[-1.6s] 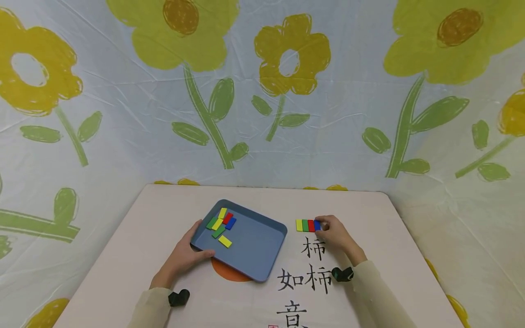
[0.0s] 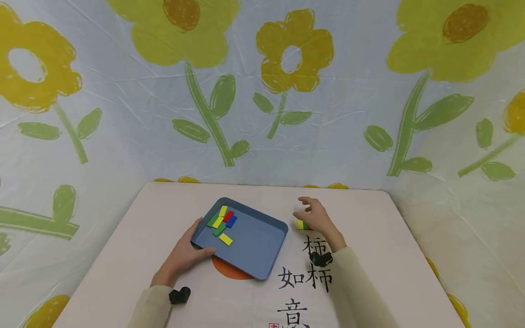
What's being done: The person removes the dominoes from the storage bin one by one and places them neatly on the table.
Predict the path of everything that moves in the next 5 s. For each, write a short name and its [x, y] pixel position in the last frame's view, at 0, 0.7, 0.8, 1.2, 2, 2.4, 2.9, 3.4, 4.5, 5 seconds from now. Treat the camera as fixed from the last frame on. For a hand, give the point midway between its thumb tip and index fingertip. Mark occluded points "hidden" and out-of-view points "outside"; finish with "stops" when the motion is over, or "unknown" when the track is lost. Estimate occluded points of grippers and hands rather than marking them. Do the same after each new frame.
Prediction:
yellow domino: [226, 240] [226, 240] [226, 240] [226, 240] [225, 240] [225, 241] [236, 230] [254, 222] [315, 221] [325, 224]
right hand: [296, 206] [249, 206] [244, 209] [228, 224] [224, 240] [224, 243] [233, 234] [252, 223] [314, 222] [325, 228]

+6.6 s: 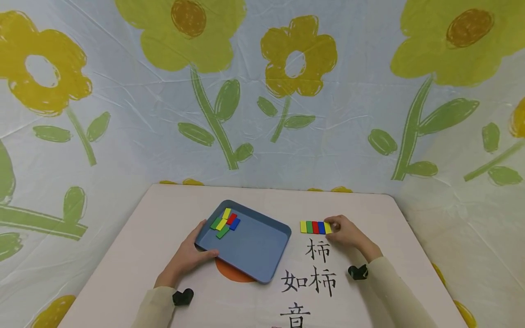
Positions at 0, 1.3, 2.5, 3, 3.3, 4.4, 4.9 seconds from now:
green domino: [222, 231] [222, 231] [222, 231] [227, 238] [233, 240] [234, 242] [244, 235]
right hand: [327, 231] [283, 204] [223, 229] [225, 237] [233, 237] [232, 244] [241, 238]

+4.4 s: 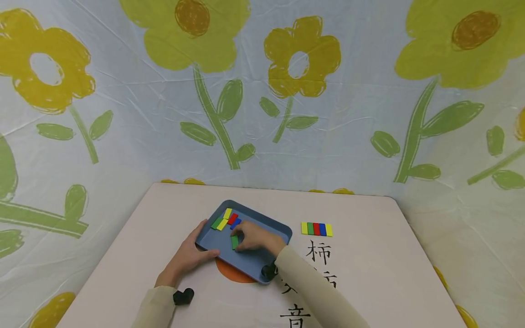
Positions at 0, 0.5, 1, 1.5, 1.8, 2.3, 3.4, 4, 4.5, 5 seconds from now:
green domino: [235, 242] [245, 236] [258, 228] [282, 224] [297, 226] [316, 225] [335, 230] stops
right hand: [233, 245] [242, 239] [256, 229] [280, 226] [296, 227] [315, 226] [335, 233] [336, 233] [336, 233] [328, 223]

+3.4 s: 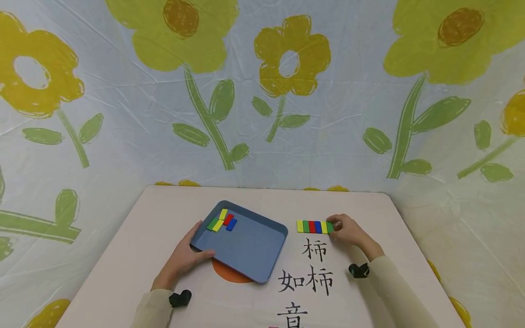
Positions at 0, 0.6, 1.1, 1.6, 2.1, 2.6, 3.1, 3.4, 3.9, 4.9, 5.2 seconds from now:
right hand: [330, 230] [331, 230] [331, 230] [323, 221] [296, 210] [276, 212] [260, 213] [249, 216] [232, 224] [224, 232] [223, 234]

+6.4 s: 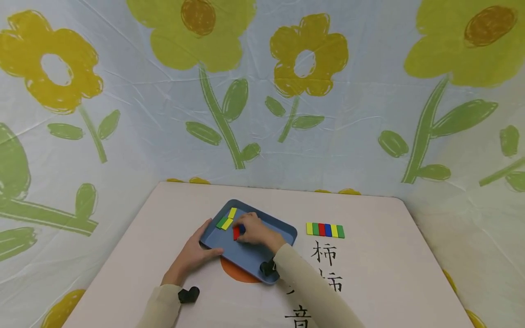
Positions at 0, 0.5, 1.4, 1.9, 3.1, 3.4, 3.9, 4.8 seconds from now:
red domino: [236, 233] [249, 226] [285, 212] [313, 213] [348, 231] stops
right hand: [234, 234] [247, 228] [285, 213] [314, 215] [350, 234] [349, 235] [348, 235] [317, 208]

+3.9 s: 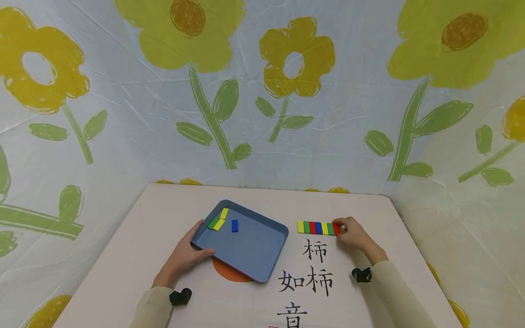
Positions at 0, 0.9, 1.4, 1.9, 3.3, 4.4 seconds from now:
yellow domino: [219, 224] [219, 224] [219, 224] [219, 224] [228, 230] [227, 233]
right hand: [338, 232] [307, 207] [262, 209] [238, 215] [228, 226] [226, 233]

